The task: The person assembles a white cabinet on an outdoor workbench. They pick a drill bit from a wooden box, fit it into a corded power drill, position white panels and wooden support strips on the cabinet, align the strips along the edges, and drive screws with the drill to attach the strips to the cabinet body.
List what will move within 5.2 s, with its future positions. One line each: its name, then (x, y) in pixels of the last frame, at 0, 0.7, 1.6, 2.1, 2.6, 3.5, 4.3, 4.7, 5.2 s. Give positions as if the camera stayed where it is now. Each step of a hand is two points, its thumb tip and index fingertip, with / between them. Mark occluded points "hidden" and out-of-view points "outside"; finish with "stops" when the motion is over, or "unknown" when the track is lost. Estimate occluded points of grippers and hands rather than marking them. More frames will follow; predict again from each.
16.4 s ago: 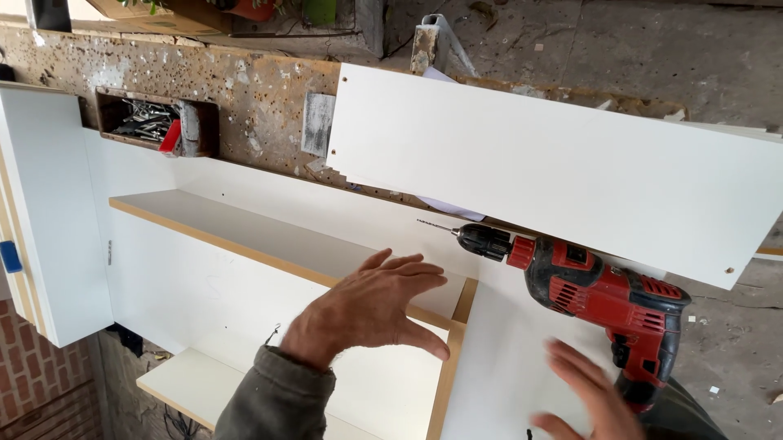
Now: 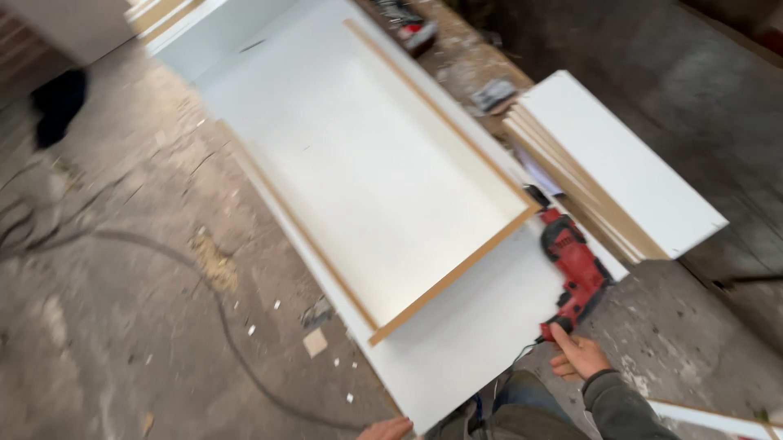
red and black corded power drill: (575, 262) (390, 333) (390, 333) (596, 346) (609, 327) outside outside outside outside
long white panel with brown edge: (301, 227) (301, 227) (301, 227) (301, 227) (301, 227) (325, 195) stops
left hand: (399, 434)/(389, 421) outside unknown
right hand: (558, 327)/(556, 348) (474, 359)/(482, 360) (497, 366)/(498, 371) (612, 310)/(623, 317) (599, 307)/(581, 302) outside outside outside outside

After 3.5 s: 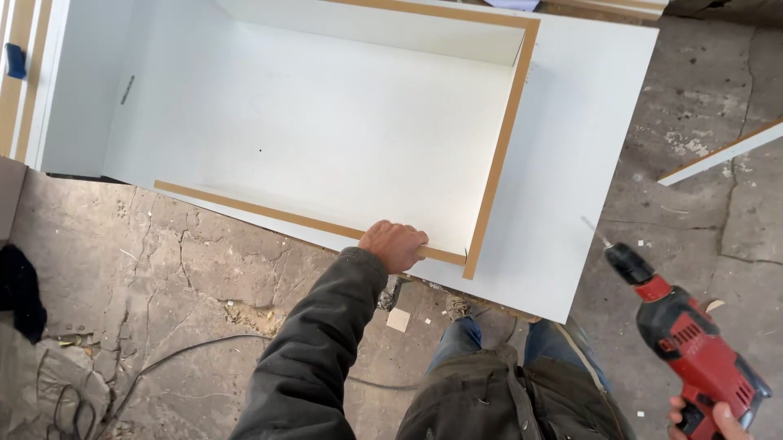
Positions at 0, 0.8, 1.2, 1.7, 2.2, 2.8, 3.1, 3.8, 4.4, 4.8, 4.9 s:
red and black corded power drill: (697, 352) (639, 357) (625, 352) (623, 350) (619, 355) (612, 353) (611, 353) (616, 353) (614, 346) (618, 350) (620, 350)
left hand: (422, 256)/(419, 241) (428, 259)/(423, 248) (429, 262)/(422, 250) (432, 261)/(420, 254) (431, 260)/(421, 254) (448, 267)/(438, 248) (465, 277)/(446, 256) (467, 276)/(449, 254) (468, 262)/(499, 243) stops
right hand: (725, 395)/(702, 381) (679, 403)/(666, 391) (668, 397)/(658, 383) (672, 396)/(659, 383) (666, 394)/(655, 379) (661, 390)/(646, 376) (657, 390)/(641, 378) (658, 386)/(645, 374) (655, 382)/(639, 371) stops

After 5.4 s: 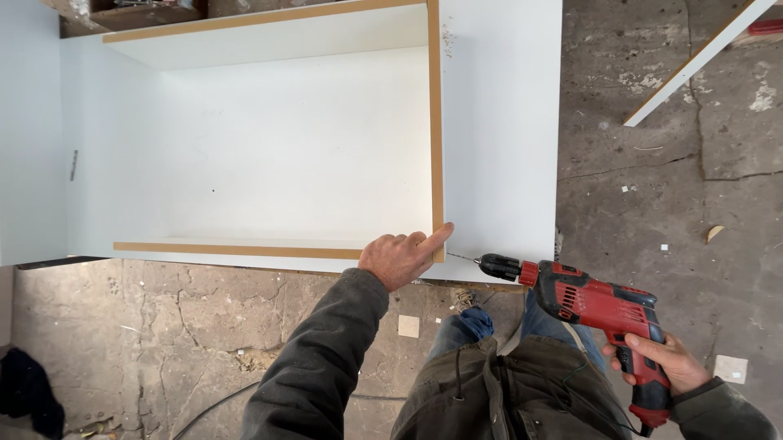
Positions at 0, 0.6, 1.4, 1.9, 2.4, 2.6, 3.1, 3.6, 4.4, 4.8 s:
red and black corded power drill: (595, 303) (608, 295) (608, 294) (595, 294) (598, 292) (605, 292) (577, 293) (571, 289) (576, 272) (575, 274)
left hand: (429, 255)/(448, 224) (422, 261)/(442, 227) (423, 257)/(446, 233) (422, 258)/(446, 233) (423, 257)/(444, 234) (422, 256)/(445, 233) (420, 260)/(444, 234) (419, 255)/(441, 230) (413, 261)/(431, 225) (412, 258)/(432, 224)
right hand: (633, 336)/(611, 326) (655, 330)/(636, 321) (650, 324)/(644, 330) (634, 325)/(627, 327) (649, 321)/(631, 312) (652, 322)/(636, 318) (617, 316)/(608, 317) (614, 314)/(599, 311) (620, 294)/(601, 292) (616, 293)/(598, 291)

